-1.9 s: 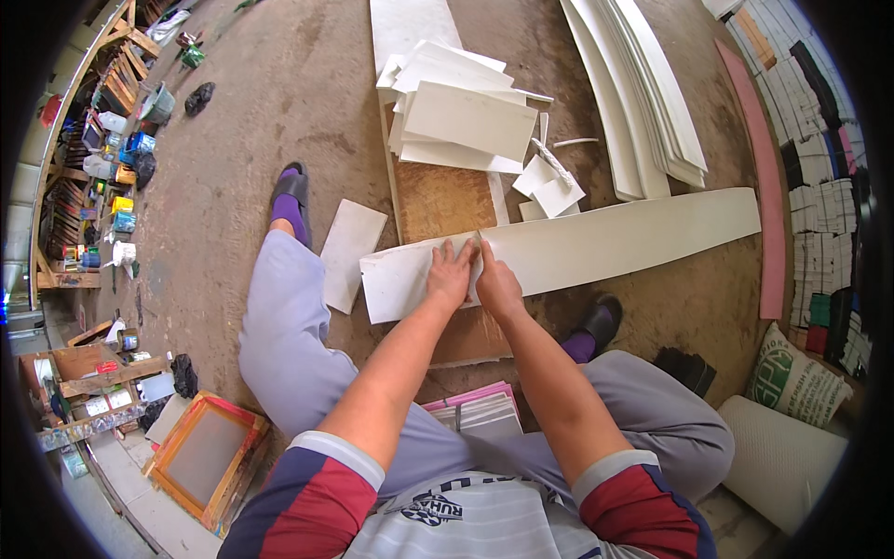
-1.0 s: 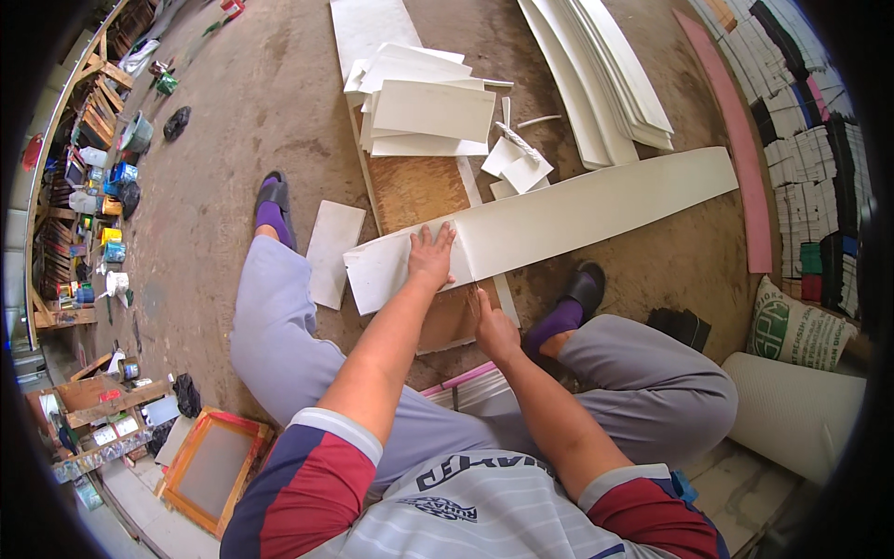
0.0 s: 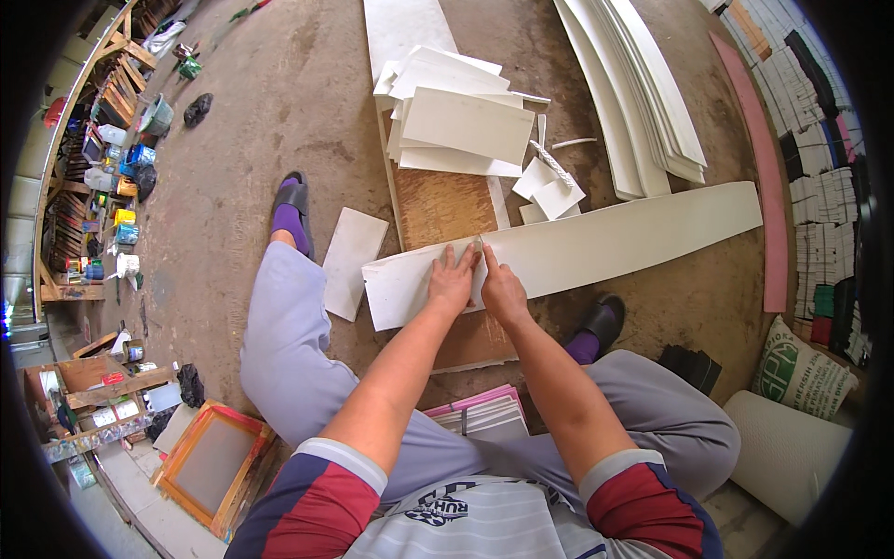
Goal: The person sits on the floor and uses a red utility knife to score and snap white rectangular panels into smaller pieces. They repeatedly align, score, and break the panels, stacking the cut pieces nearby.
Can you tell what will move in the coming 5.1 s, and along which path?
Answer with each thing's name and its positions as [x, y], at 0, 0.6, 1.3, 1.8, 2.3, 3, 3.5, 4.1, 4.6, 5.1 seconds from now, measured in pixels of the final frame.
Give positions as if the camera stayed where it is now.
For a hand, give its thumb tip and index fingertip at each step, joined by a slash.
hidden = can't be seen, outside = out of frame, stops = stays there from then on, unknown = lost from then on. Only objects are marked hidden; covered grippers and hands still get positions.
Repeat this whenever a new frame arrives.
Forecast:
red utility knife: [483, 247] [485, 257] [499, 316] [516, 282] [489, 266] [468, 194] [426, 183] [596, 265] [592, 267] [509, 272]
long white panel: [624, 238] [624, 238] [624, 238] [624, 238] [624, 238] [624, 238] [624, 238] [645, 235] [637, 236] [568, 261]
white rectangular piece with chipped corner: [420, 284] [420, 284] [420, 284] [428, 281] [413, 278] [387, 271] [419, 279] [533, 263] [533, 261] [444, 282]
white rectangular panel piece: hidden hidden hidden hidden hidden [403, 182] [342, 178] stops
left hand: [470, 302]/[475, 253] [470, 302]/[474, 253] [473, 300]/[477, 248] [465, 294]/[448, 253] [380, 285]/[359, 294] [357, 306]/[351, 319] [383, 293]/[371, 301] [488, 273]/[478, 275] [489, 267]/[481, 271] [407, 286]/[388, 287]
right hand: [492, 276]/[488, 245] [487, 283]/[490, 255] [504, 348]/[507, 317] [513, 298]/[520, 296] [478, 274]/[481, 281] [454, 201]/[455, 205] [424, 195]/[431, 191] [575, 270]/[596, 267] [576, 266]/[591, 269] [495, 289]/[514, 270]

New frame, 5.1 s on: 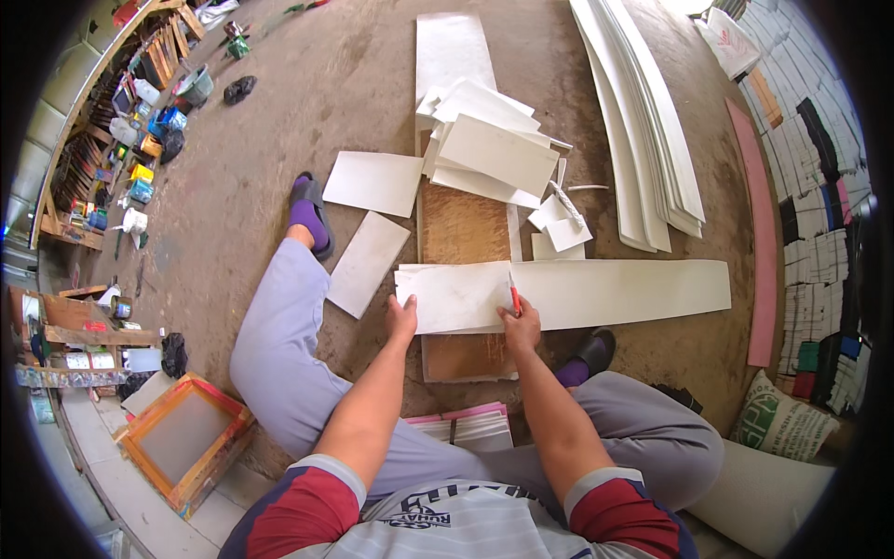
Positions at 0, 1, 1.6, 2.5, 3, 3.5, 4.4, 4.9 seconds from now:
red utility knife: [515, 298] [526, 306] [527, 307] [494, 310] [522, 309] [505, 285] [495, 282] [500, 330]
left hand: [417, 296]/[398, 294] [427, 298]/[408, 284] [428, 296]/[412, 288] [397, 302]/[380, 288] [474, 324]/[479, 292] [470, 320]/[487, 284] stops
right hand: [501, 311]/[521, 298] [516, 312]/[532, 300] [517, 313]/[533, 301] [492, 318]/[501, 301] [512, 316]/[524, 306] [508, 302]/[512, 279] [499, 307]/[501, 279] [498, 353]/[504, 326]

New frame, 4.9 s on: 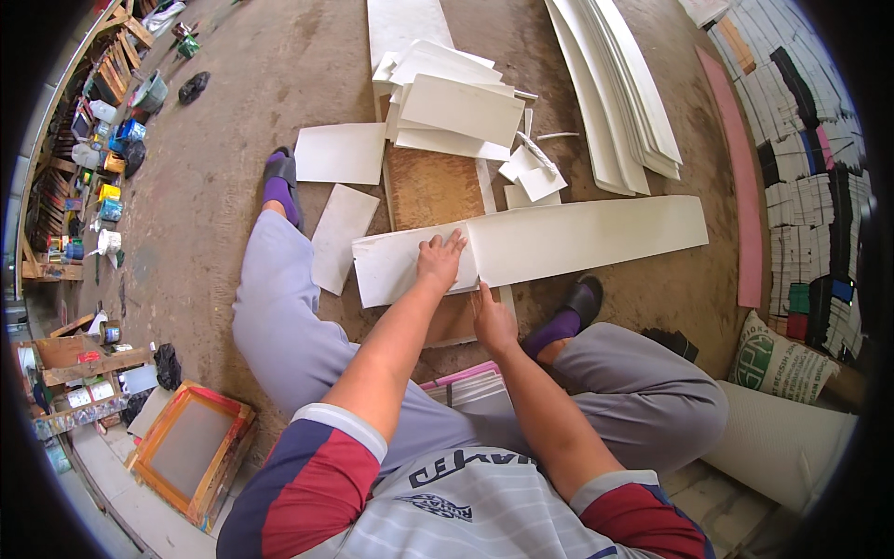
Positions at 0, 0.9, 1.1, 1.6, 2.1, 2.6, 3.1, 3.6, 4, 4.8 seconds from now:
red utility knife: [481, 286] [475, 237] [472, 233] [471, 241] [483, 292] [483, 272] [472, 233] [470, 236] [479, 273] [491, 285]
right hand: [482, 310]/[485, 282] [484, 266]/[481, 234] [480, 259]/[477, 230] [474, 266]/[476, 237] [483, 316]/[486, 290] [490, 300]/[489, 272] [480, 256]/[477, 229] [477, 260]/[475, 232] [480, 295]/[483, 269] [498, 293]/[494, 283]

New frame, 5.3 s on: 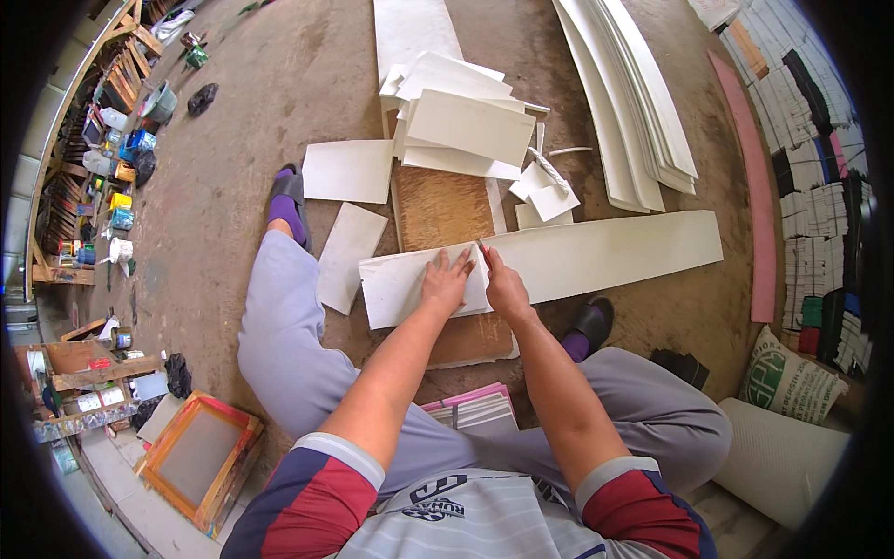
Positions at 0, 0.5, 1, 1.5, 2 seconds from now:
red utility knife: [483, 252] [480, 250] [487, 287] [495, 320] [503, 278]
left hand: [461, 303]/[472, 259] [460, 303]/[470, 261] [462, 301]/[473, 258] [463, 298]/[473, 255] [430, 280]/[402, 251]
right hand: [493, 274]/[492, 247] [487, 277]/[485, 246] [488, 313]/[493, 284] [501, 346]/[502, 319] [501, 293]/[509, 287]

